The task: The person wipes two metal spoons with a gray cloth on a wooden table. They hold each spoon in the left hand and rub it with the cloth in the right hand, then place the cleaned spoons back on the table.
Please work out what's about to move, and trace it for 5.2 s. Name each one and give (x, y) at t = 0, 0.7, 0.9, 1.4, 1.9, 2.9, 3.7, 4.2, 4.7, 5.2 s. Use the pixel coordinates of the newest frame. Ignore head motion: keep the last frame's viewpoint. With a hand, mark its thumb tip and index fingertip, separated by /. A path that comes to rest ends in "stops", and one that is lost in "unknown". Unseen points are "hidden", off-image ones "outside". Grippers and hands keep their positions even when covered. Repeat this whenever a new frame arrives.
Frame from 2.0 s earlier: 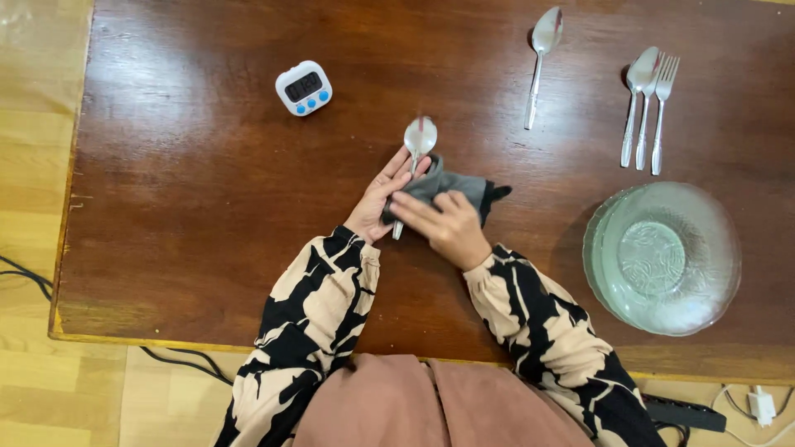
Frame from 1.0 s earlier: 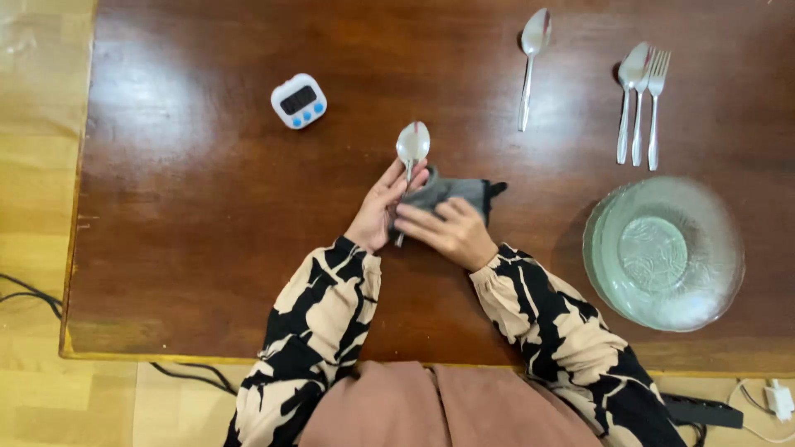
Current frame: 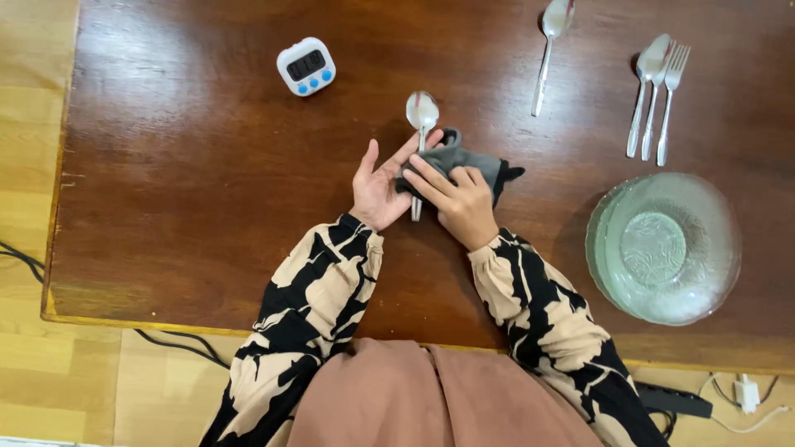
metal spoon: (420, 151) (388, 145) (401, 153) (410, 148) (408, 149) (428, 184) (423, 179) (425, 185) stops
gray cloth with black trim: (460, 169) (438, 194) (444, 191) (453, 174) (457, 160) (471, 152) (469, 166) (472, 172) (476, 173) (492, 158)
left hand: (365, 138)/(424, 129) (391, 149)/(390, 118) (403, 156)/(404, 121) (404, 156)/(407, 122) (399, 151)/(407, 124) (406, 208)/(440, 170) (410, 203)/(438, 165) (411, 208)/(442, 178) stops
right hand: (433, 188)/(403, 177) (420, 228)/(393, 223) (426, 217)/(393, 209) (439, 191)/(406, 172) (429, 168)/(404, 145) (469, 167)/(443, 146) (465, 182)/(435, 166) (466, 189)/(435, 174) (469, 193)/(438, 172) (475, 179)/(453, 155)

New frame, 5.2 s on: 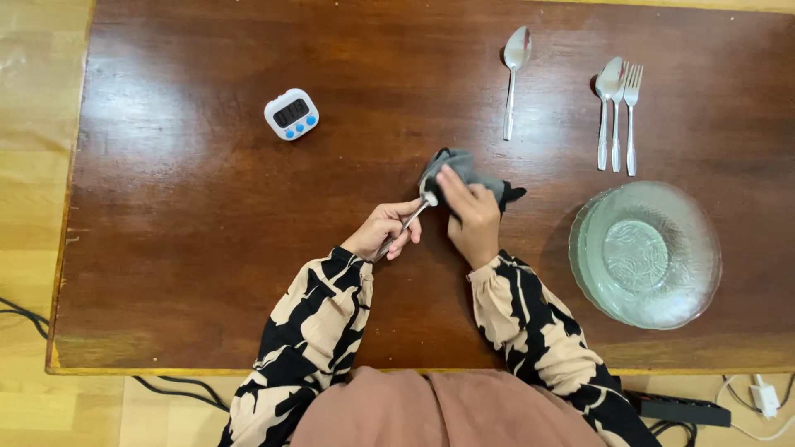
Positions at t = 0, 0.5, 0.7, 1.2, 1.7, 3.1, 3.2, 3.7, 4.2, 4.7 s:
gray cloth with black trim: (470, 181) (466, 184) (449, 198) (446, 205) (451, 193) (466, 182) (446, 202) (453, 188) (450, 194) (446, 204)
left hand: (398, 235)/(426, 200) (400, 234)/(427, 201) (398, 234)/(423, 204) (397, 234)/(422, 205) (397, 236)/(423, 210) (398, 239)/(426, 207) (397, 239)/(423, 214) (402, 209)/(421, 210) (379, 186)/(423, 204) (379, 183)/(422, 197)
right hand: (457, 202)/(433, 181) (454, 204)/(427, 184) (447, 214)/(416, 200) (445, 219)/(416, 207) (446, 216)/(417, 197) (458, 205)/(430, 185) (445, 218)/(412, 204) (446, 211)/(418, 196) (448, 213)/(414, 203) (435, 211)/(407, 208)

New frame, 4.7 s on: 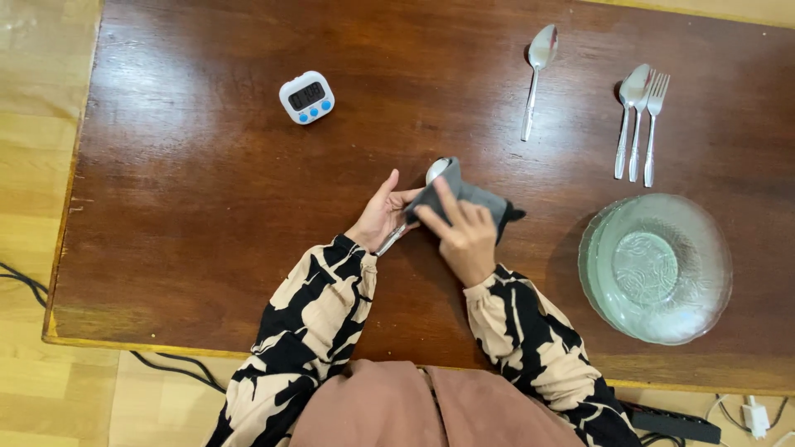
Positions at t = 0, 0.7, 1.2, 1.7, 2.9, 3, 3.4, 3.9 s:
metal spoon: (412, 209) (413, 203) (413, 200) (397, 187) (408, 184) (405, 185) (418, 198) (432, 205)
gray cloth with black trim: (462, 200) (464, 196) (460, 199) (436, 226) (439, 226) (446, 218) (462, 186) (479, 179)
left hand: (392, 173)/(435, 190) (374, 164)/(427, 179) (371, 162)/(427, 175) (400, 177)/(412, 155) (409, 188)/(416, 159) (407, 186)/(413, 158) (420, 201)/(432, 179) (424, 210)/(441, 199)
right hand: (449, 206)/(421, 201) (441, 215)/(412, 205) (442, 217)/(411, 205) (411, 245)/(383, 240) (426, 247)/(393, 241) (447, 238)/(417, 226) (457, 208)/(434, 193) (468, 204)/(442, 183)

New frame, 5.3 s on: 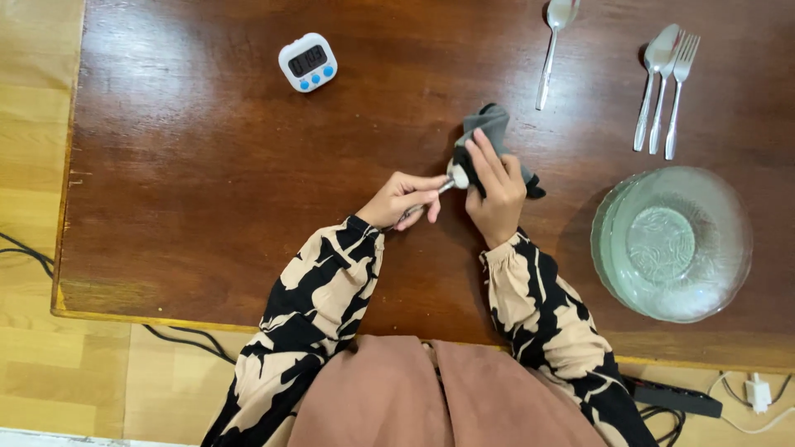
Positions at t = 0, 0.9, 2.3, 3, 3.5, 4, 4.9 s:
metal spoon: (441, 189) (447, 159) (446, 159) (455, 158) (461, 163) (477, 180) (455, 163)
gray cloth with black trim: (494, 149) (481, 167) (498, 163) (516, 142) (508, 149) (492, 168) (469, 178)
left hand: (431, 195)/(451, 178) (413, 170)/(441, 171) (426, 173)/(440, 170) (434, 176)/(444, 172) (436, 179)/(447, 178) (449, 187)/(450, 202) (440, 177)/(440, 201)
right hand: (482, 176)/(463, 148) (468, 179)/(444, 166) (488, 168)/(454, 150) (503, 158)/(474, 132) (514, 152)/(522, 119) (526, 134)/(515, 150) (463, 153)/(459, 157)

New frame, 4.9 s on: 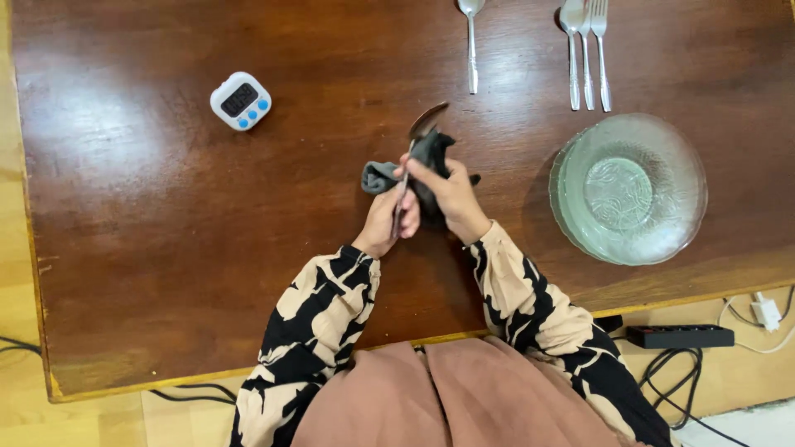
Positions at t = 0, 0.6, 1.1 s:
metal spoon: (407, 165) (557, 53) (546, 46)
gray cloth with black trim: (422, 176) (512, 88) (519, 89)
left hand: (399, 181)/(405, 204) (394, 176)/(406, 182) (398, 167)/(411, 177)
right hand: (409, 154)/(407, 158) (561, 39)/(566, 40) (574, 41)/(582, 32)

